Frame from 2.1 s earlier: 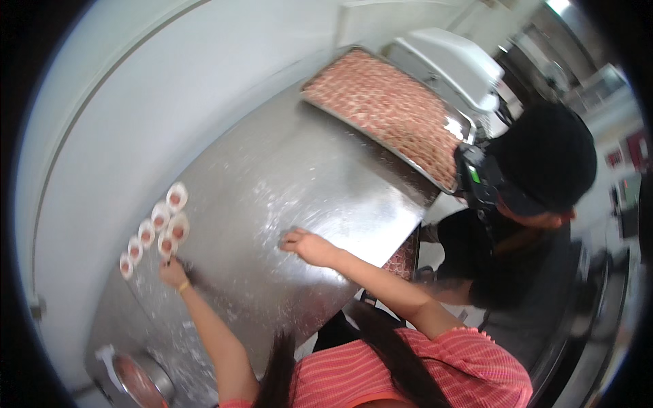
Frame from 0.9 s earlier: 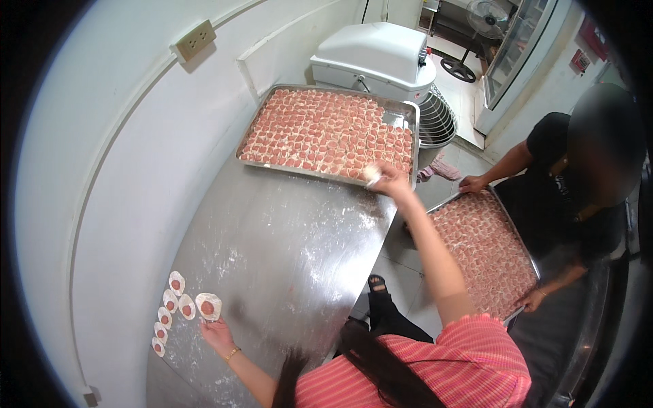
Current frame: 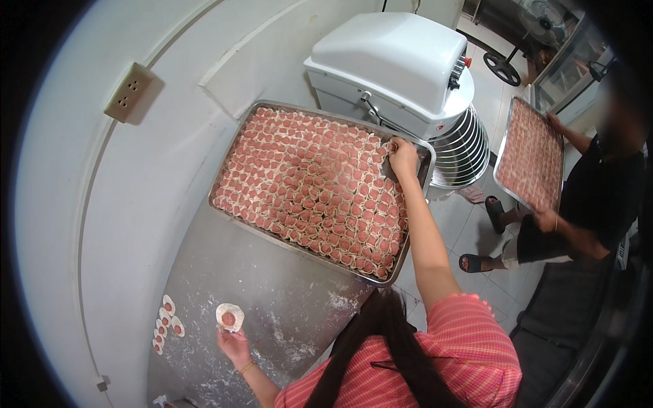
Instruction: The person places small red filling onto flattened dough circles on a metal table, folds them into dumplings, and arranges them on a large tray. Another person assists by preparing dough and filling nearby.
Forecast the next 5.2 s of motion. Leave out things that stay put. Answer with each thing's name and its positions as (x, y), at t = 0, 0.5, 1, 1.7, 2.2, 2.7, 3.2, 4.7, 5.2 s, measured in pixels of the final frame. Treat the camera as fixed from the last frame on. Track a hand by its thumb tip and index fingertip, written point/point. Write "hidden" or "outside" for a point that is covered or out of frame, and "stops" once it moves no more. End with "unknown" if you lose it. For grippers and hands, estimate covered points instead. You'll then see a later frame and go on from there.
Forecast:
round dumpling wrapper with red filling: (230, 317) (251, 315) (282, 293) (281, 296) (300, 289) (298, 294) (299, 295) (415, 157) (391, 167)
round dumpling wrapper with red filling: (178, 327) (178, 327) (178, 327) (178, 327) (178, 327) (178, 327) (178, 327) (189, 337) (238, 342)
left hand: (217, 329)/(221, 319) (239, 326)/(242, 314) (276, 305)/(274, 294) (282, 302)/(277, 300) (299, 298)/(293, 297) (302, 299)/(292, 293) (300, 299)/(293, 297) (187, 342)/(186, 335) (240, 356)/(233, 344)
right hand: (395, 150)/(395, 140) (395, 144)/(398, 129) (287, 281)/(284, 279) (289, 292)/(286, 288) (304, 288)/(297, 277) (308, 285)/(293, 282) (309, 287)/(293, 285) (410, 167)/(411, 151) (393, 175)/(383, 165)

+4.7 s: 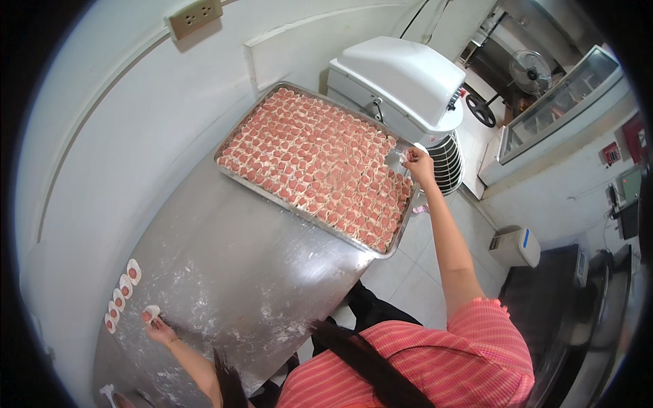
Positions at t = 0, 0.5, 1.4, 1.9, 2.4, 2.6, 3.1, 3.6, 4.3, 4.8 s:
round dumpling wrapper with red filling: (410, 156) (386, 164) hidden hidden hidden hidden hidden hidden hidden hidden
round dumpling wrapper with red filling: (150, 315) (214, 319) (281, 284) (282, 285) (296, 284) (296, 285) (300, 287) (300, 283) (374, 178) (393, 156)
left hand: (145, 323)/(145, 315) (212, 339)/(204, 324) (274, 295)/(271, 285) (283, 285)/(278, 286) (297, 285)/(291, 286) (303, 283)/(293, 282) (305, 285)/(296, 282) (304, 285)/(296, 283) (240, 345)/(218, 353) (239, 337)/(220, 336)
right hand: (405, 163)/(407, 151) (387, 170)/(378, 161) (291, 270)/(284, 268) (294, 275)/(288, 270) (304, 275)/(295, 269) (303, 273)/(294, 271) (310, 273)/(301, 274) (310, 271)/(298, 270) (373, 182)/(371, 169) (389, 162)/(385, 151)

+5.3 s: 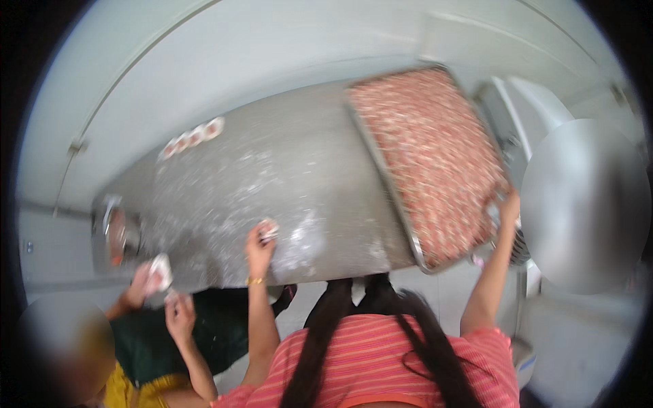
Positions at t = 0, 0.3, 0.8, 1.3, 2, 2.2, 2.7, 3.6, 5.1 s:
folded dumpling with red filling: (267, 230) (271, 227) (335, 216) (407, 204) (500, 198) (500, 197) hidden hidden hidden
round dumpling wrapper with red filling: (213, 129) (213, 129) (213, 129) (213, 129) (213, 129) (213, 129) (213, 129) (214, 140) (345, 229)
left hand: (271, 239)/(263, 224) (238, 199)/(237, 200) (253, 217)/(252, 211) (263, 250)/(266, 235) (317, 255)/(319, 245) (314, 254)/(315, 242) (269, 237)/(271, 229) (205, 141)/(209, 136) (340, 231)/(338, 225)
right hand: (495, 193)/(501, 185) (330, 213)/(321, 188) (287, 237)/(275, 226) (405, 210)/(408, 195) (495, 201)/(499, 190) (497, 201)/(500, 190) (495, 191)/(499, 183) (481, 246)/(486, 233) (358, 232)/(361, 217)

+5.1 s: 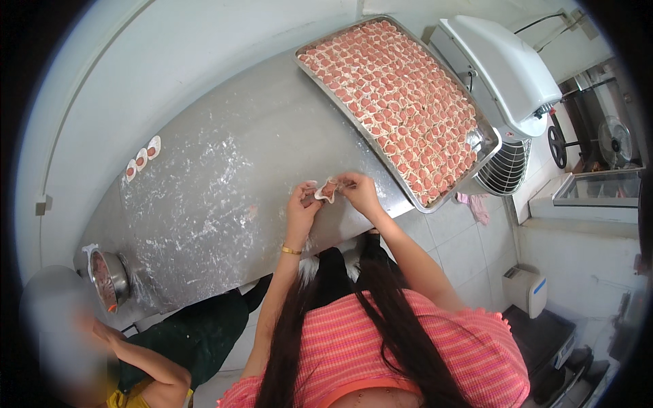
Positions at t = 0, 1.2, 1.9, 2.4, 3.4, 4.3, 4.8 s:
round dumpling wrapper with red filling: (326, 191) (332, 199) (419, 148) (477, 131) (476, 127) hidden hidden
left hand: (321, 196)/(317, 190) (337, 206)/(330, 197) (299, 202)/(295, 198) (297, 204)/(292, 199) (298, 205)/(292, 200) (164, 158)/(163, 164) (146, 158)/(149, 156)
right hand: (340, 192)/(338, 177) (349, 198)/(339, 194) (413, 156)/(416, 144) (477, 135)/(482, 127) (476, 129)/(478, 125) (493, 181)/(503, 166) (500, 225)/(511, 215)

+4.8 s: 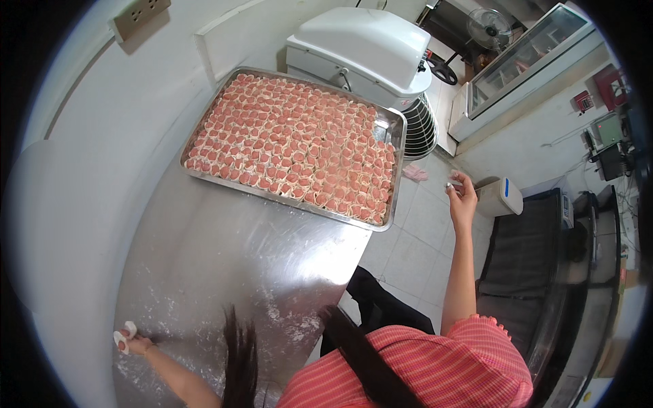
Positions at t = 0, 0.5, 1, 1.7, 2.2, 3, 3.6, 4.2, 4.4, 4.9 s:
round dumpling wrapper with red filling: (128, 330) (207, 302) (302, 240) (318, 239) (318, 246) (317, 253) (325, 246) (314, 267) (312, 271) (319, 269)
left hand: (122, 336)/(123, 331) (195, 334)/(189, 321) (262, 298)/(258, 287) (275, 291)/(273, 280) (277, 294)/(275, 283) (278, 300)/(276, 288) (283, 290)/(281, 277) (298, 277)/(289, 265) (300, 277)/(294, 266) (310, 270)/(304, 269)
right hand: (450, 186)/(453, 171) (392, 129)/(383, 122) (378, 142)/(367, 144) (374, 138)/(363, 139) (380, 142)/(367, 143) (379, 125)/(368, 125) (375, 124)/(367, 128) (307, 251)/(303, 250) (316, 254)/(309, 249) (322, 257)/(313, 251)

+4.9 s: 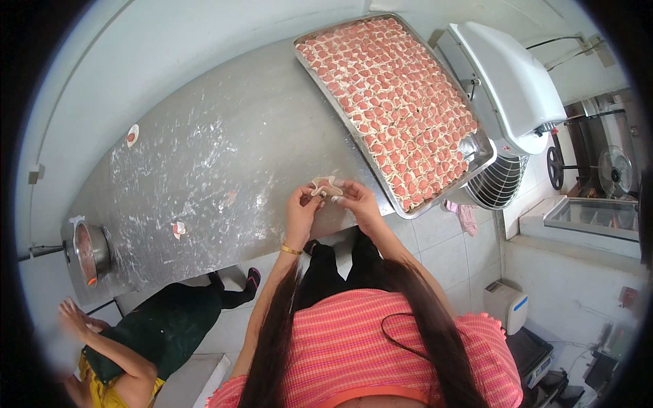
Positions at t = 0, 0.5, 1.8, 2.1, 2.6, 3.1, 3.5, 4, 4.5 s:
round dumpling wrapper with red filling: (325, 189) (337, 196) (347, 192) (344, 195) (460, 155) (462, 148) (461, 145) hidden hidden
folded dumpling with red filling: (179, 230) (179, 230) (179, 230) (179, 230) (175, 232) (240, 204) (261, 200) (269, 199) (339, 165)
left hand: (321, 197)/(317, 191) (327, 202)/(325, 193) (346, 198)/(339, 189) (309, 205)/(301, 194) (180, 225)/(170, 232) (245, 207)/(234, 203) (268, 206)/(254, 195) (271, 217)/(258, 198) (220, 229)/(196, 228)
right hand: (339, 195)/(337, 184) (350, 199)/(344, 186) (359, 195)/(350, 181) (350, 200)/(341, 190) (458, 161)/(462, 148) (456, 151)/(456, 140) (457, 149)/(457, 136) (349, 171)/(343, 147) (340, 172)/(336, 158)

